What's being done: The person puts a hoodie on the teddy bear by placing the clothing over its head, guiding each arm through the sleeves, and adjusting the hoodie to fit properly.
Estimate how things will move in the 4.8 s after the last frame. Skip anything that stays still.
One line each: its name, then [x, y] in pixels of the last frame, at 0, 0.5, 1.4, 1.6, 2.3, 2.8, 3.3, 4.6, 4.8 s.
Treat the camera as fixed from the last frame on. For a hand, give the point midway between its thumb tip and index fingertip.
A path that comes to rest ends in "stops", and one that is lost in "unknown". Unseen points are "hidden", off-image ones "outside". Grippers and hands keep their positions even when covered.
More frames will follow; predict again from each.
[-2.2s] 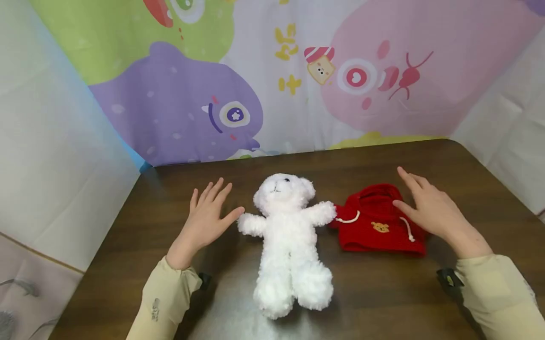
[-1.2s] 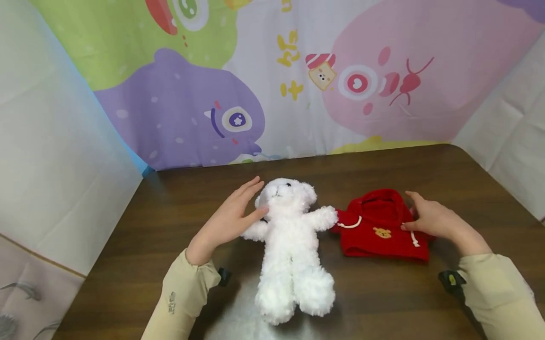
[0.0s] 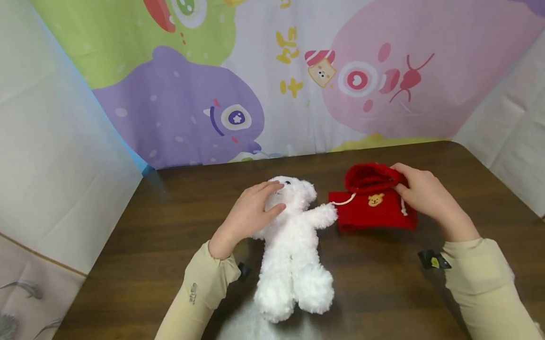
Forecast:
small red hoodie: [375, 197] [367, 183] [333, 179] [326, 174] [306, 175] [292, 186] [287, 193] [292, 198] [297, 200]
left hand: [281, 194] [297, 191] [302, 184] [291, 179] [271, 176] [256, 181] [254, 191] [265, 193] [269, 194]
right hand: [383, 178] [376, 164] [346, 160] [343, 155] [328, 156] [314, 167] [307, 177] [309, 182] [311, 183]

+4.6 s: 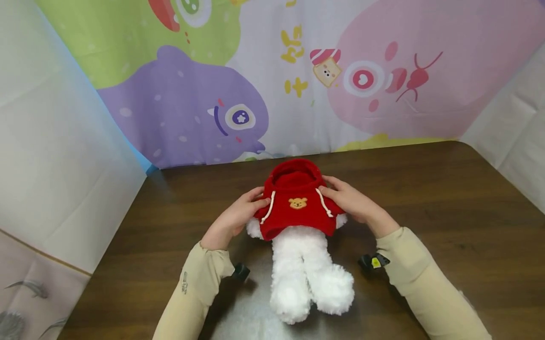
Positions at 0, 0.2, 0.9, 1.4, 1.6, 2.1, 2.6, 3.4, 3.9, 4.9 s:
white plush teddy bear: [300, 248] [304, 252] [316, 252] stops
small red hoodie: [296, 198] [301, 201] [309, 203] [308, 203] [308, 203] [310, 203] [310, 205] [311, 203] [310, 197] [306, 182]
left hand: [269, 193] [273, 195] [279, 197] [263, 190] [274, 202] [292, 212] [294, 221] [284, 211] [284, 199] [275, 172]
right hand: [314, 182] [315, 183] [325, 180] [328, 187] [326, 200] [321, 207] [322, 219] [330, 206] [327, 193] [323, 167]

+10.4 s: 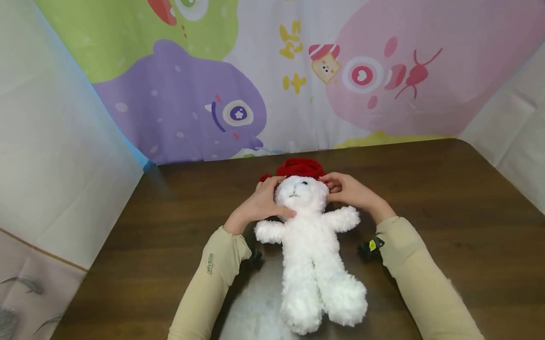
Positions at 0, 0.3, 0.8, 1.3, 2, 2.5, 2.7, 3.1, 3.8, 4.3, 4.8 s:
white plush teddy bear: [309, 243] [310, 243] [310, 242] [310, 242] [311, 241] [312, 240] [313, 239] [314, 240] [318, 242] stops

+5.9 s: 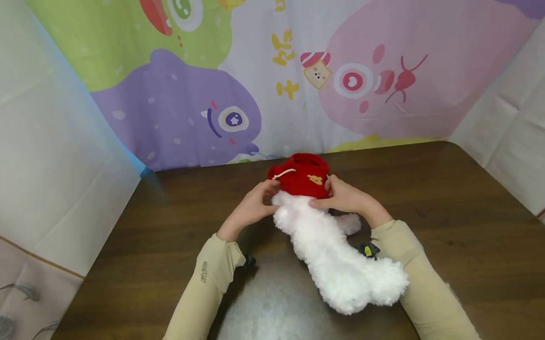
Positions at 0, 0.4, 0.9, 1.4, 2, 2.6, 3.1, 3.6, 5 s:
white plush teddy bear: [322, 239] [322, 239] [321, 238] [320, 234] [318, 230] [314, 228] [308, 229] stops
small red hoodie: [301, 176] [300, 177] [297, 176] [292, 172] [292, 170] [296, 167] [289, 170] [290, 170] [298, 167]
right hand: [314, 197] [308, 192] [306, 191] [304, 187] [308, 181] [307, 181] [309, 181] [309, 186] [299, 182]

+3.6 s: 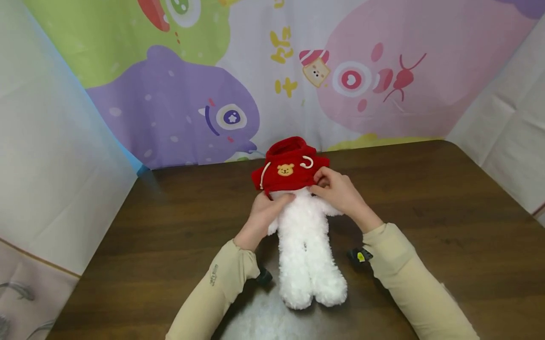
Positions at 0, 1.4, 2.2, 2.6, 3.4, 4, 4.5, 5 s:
white plush teddy bear: [303, 227] [307, 228] [310, 232] [319, 231] [318, 234] [318, 236] [323, 234] [301, 234]
small red hoodie: [289, 168] [296, 165] [297, 180] [297, 174] [302, 177] [300, 183] stops
left hand: [285, 190] [282, 195] [281, 196] [280, 193] [281, 192] [280, 204] [278, 199] [270, 183]
right hand: [307, 185] [297, 181] [298, 196] [307, 191] [303, 193] [301, 196] [315, 182] [307, 182]

